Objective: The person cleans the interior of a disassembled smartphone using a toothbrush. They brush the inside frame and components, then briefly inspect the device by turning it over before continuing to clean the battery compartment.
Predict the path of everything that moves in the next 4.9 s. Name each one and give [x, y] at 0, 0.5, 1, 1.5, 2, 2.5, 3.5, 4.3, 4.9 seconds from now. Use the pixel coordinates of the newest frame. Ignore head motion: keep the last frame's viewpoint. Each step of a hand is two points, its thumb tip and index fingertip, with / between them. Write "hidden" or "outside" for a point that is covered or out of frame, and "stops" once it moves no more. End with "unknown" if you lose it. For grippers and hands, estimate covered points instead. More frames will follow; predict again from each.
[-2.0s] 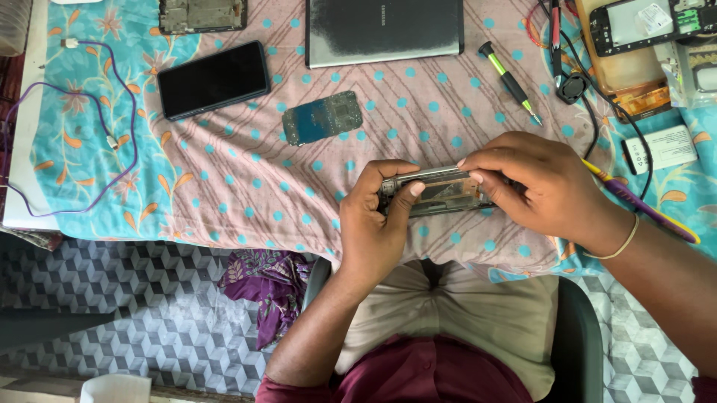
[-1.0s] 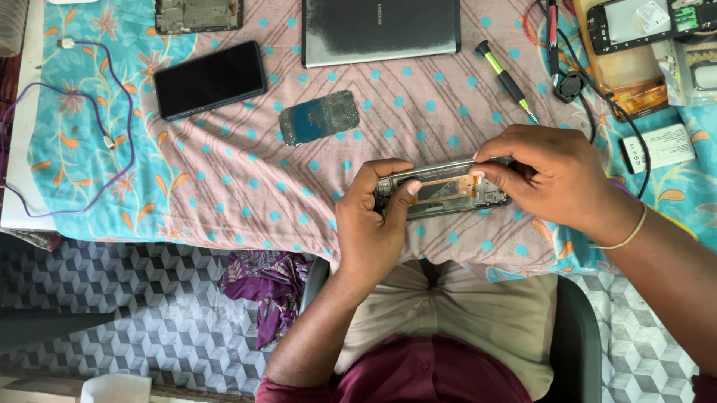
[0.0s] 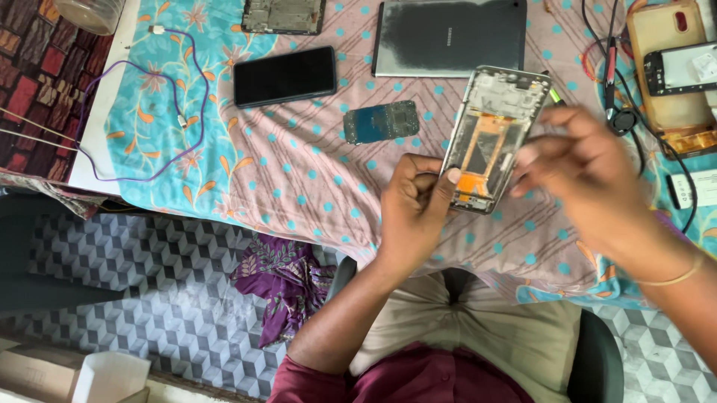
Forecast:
opened smartphone frame with orange flex cable: [491, 139] [496, 188] [477, 180] [475, 194] [475, 194] [475, 194] [480, 178] [493, 200] [486, 197]
left hand: [457, 177]/[447, 172] [408, 156]/[387, 125] [383, 141]/[366, 87] [385, 146]/[370, 97] [386, 148]/[371, 96] [387, 145]/[373, 99] [393, 150]/[379, 104] [425, 212]/[430, 155] [423, 213]/[428, 153]
right hand: [529, 157]/[532, 124] [496, 174]/[473, 152] [497, 214]/[476, 150] [494, 223]/[480, 184] [494, 225]/[478, 180] [497, 232]/[479, 188] [512, 194]/[503, 177] [538, 257]/[524, 212] [542, 239]/[535, 197]

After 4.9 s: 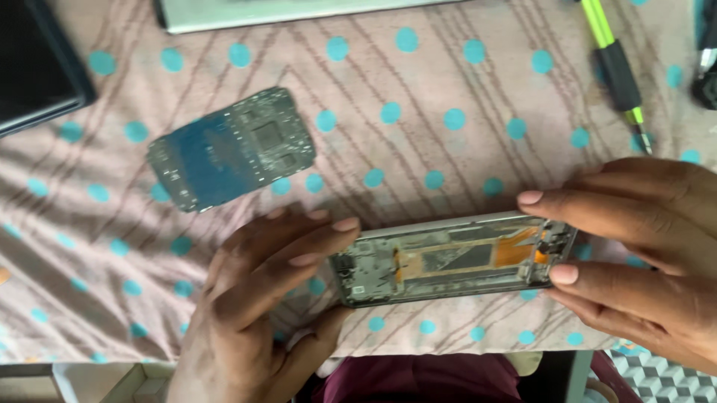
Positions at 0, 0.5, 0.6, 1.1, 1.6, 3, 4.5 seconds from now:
opened smartphone frame with orange flex cable: [453, 259] [445, 265] [438, 265] [430, 257] [428, 249] [437, 247] [416, 222]
blue-green circuit board: [232, 149] [232, 149] [232, 149] [232, 149] [232, 149] [232, 149] [208, 148]
left hand: [344, 311]/[318, 242] [354, 305]/[301, 254] [352, 303]/[291, 257] [348, 312]/[289, 268] [348, 320]/[294, 266] [344, 319]/[306, 274] [199, 206]/[87, 148]
right hand: [545, 290]/[545, 262] [567, 316]/[557, 270] [570, 313]/[557, 267] [583, 304]/[552, 279] [567, 315]/[541, 290] [529, 316]/[488, 302] [481, 258]/[477, 166]

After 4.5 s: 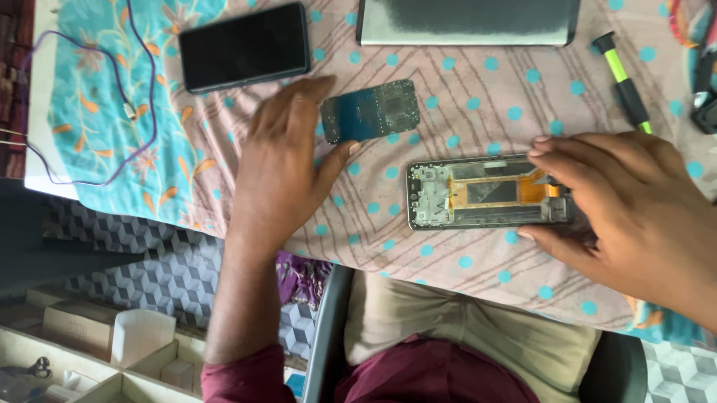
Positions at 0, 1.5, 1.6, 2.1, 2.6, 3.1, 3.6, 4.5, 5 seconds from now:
blue-green circuit board: [370, 112] [486, 99] [491, 101] [499, 98] [489, 118] [481, 118] [483, 119] [481, 124] [481, 127]
yellow and purple toothbrush: hidden outside outside [627, 122] [614, 139] [611, 138] [606, 140] [612, 147] [603, 148]
left hand: [352, 145]/[326, 87] [502, 107]/[514, 76] [507, 108]/[522, 73] [517, 120]/[520, 101] [505, 141]/[503, 117] [506, 141]/[501, 116] [502, 141]/[495, 116] [507, 141]/[491, 123] [505, 145]/[482, 130]
right hand: [531, 236]/[542, 156] [642, 209]/[658, 189] [625, 197]/[637, 175] [555, 142]/[567, 120] [546, 153]/[556, 134] [544, 157]/[551, 138] [542, 158]/[543, 141] [547, 157]/[550, 142] [550, 166]/[542, 144]

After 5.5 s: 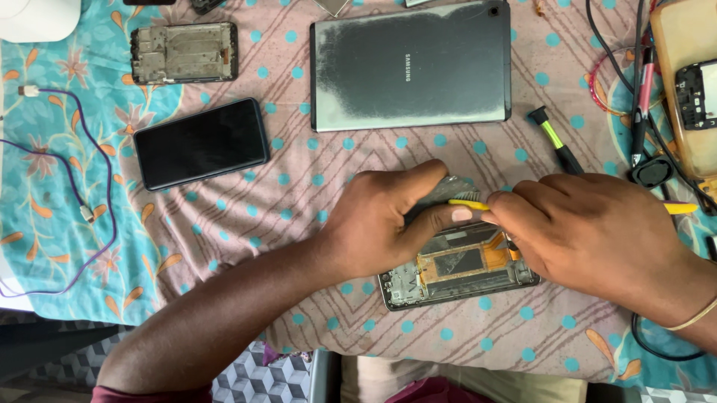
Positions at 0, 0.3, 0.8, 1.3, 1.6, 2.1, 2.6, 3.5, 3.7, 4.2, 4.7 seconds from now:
blue-green circuit board: [439, 195] [437, 196] [452, 193] [457, 192] [454, 190] [447, 183] [434, 175] [434, 192] [436, 188] [438, 191] [443, 192]
yellow and purple toothbrush: [572, 206] [568, 208] [567, 204] [560, 202] [570, 196] [567, 197] [575, 185] [544, 192] [551, 182] stops
left hand: [461, 220]/[429, 201] [457, 221]/[426, 202] [448, 218]/[442, 190] [443, 223]/[449, 183] [458, 216]/[440, 192] [457, 210]/[434, 194] [450, 191]/[451, 178] [455, 236]/[435, 179] [454, 230]/[438, 176] [454, 220]/[439, 178] [452, 218]/[432, 188]
right hand: [517, 223]/[503, 204] [518, 225]/[506, 208] [515, 222]/[506, 207] [500, 211]/[507, 206] [503, 205]/[514, 197] [496, 211]/[520, 202] [525, 198]/[551, 185] [510, 208]/[542, 185] [497, 208]/[540, 186] [518, 218]/[555, 191] [518, 216]/[553, 190]

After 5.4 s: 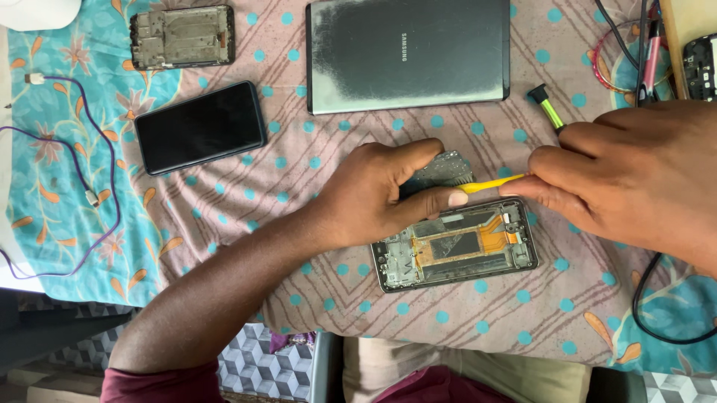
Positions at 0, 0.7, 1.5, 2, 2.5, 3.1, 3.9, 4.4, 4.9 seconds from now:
blue-green circuit board: [435, 176] [435, 172] [441, 175] [437, 179] [437, 174] [438, 163] [440, 161] [444, 154] [437, 158]
yellow and purple toothbrush: [562, 170] [553, 174] [554, 175] [556, 176] [630, 107] [545, 161] [551, 155] [547, 132] [549, 138]
left hand: [455, 203]/[427, 182] [450, 200]/[433, 171] [452, 205]/[435, 172] [457, 207]/[433, 174] [421, 175]/[426, 190] [421, 174]/[426, 169] [440, 190]/[438, 163] [439, 195]/[445, 150] [439, 194]/[435, 158]
right hand: [514, 199]/[548, 171] [514, 202]/[552, 179] [514, 203]/[550, 179] [512, 207]/[550, 180] [571, 125]/[613, 144] [500, 185]/[522, 145] [514, 181]/[502, 154] [527, 153]/[520, 128] [521, 161]/[510, 136]

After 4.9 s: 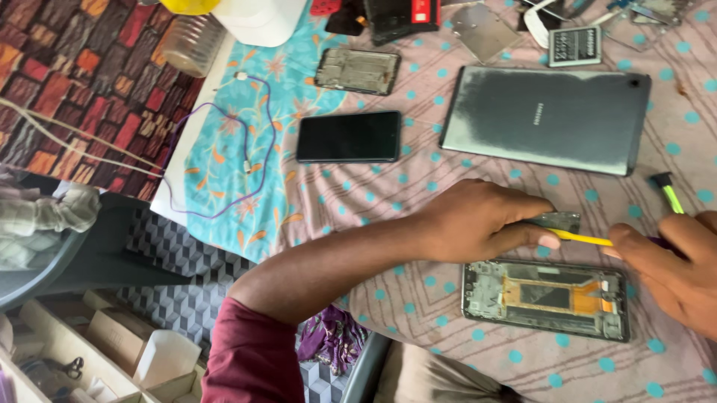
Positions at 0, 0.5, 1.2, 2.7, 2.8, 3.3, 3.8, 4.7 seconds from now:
blue-green circuit board: [551, 222] [554, 226] [554, 227] [561, 215] [544, 215] [548, 213] [568, 222] [574, 230]
left hand: [548, 249]/[547, 223] [548, 248]/[554, 226] [548, 251]/[540, 226] [556, 238]/[576, 210] [551, 238]/[561, 213] [550, 234]/[557, 215] [548, 241]/[571, 217] [548, 246]/[580, 225]
right hand: [616, 258]/[611, 232] [628, 271]/[601, 235] [633, 259]/[619, 244] [638, 241]/[630, 229] [635, 242]/[640, 236] [636, 243]/[634, 230] [632, 243]/[620, 230] [628, 247]/[622, 234]

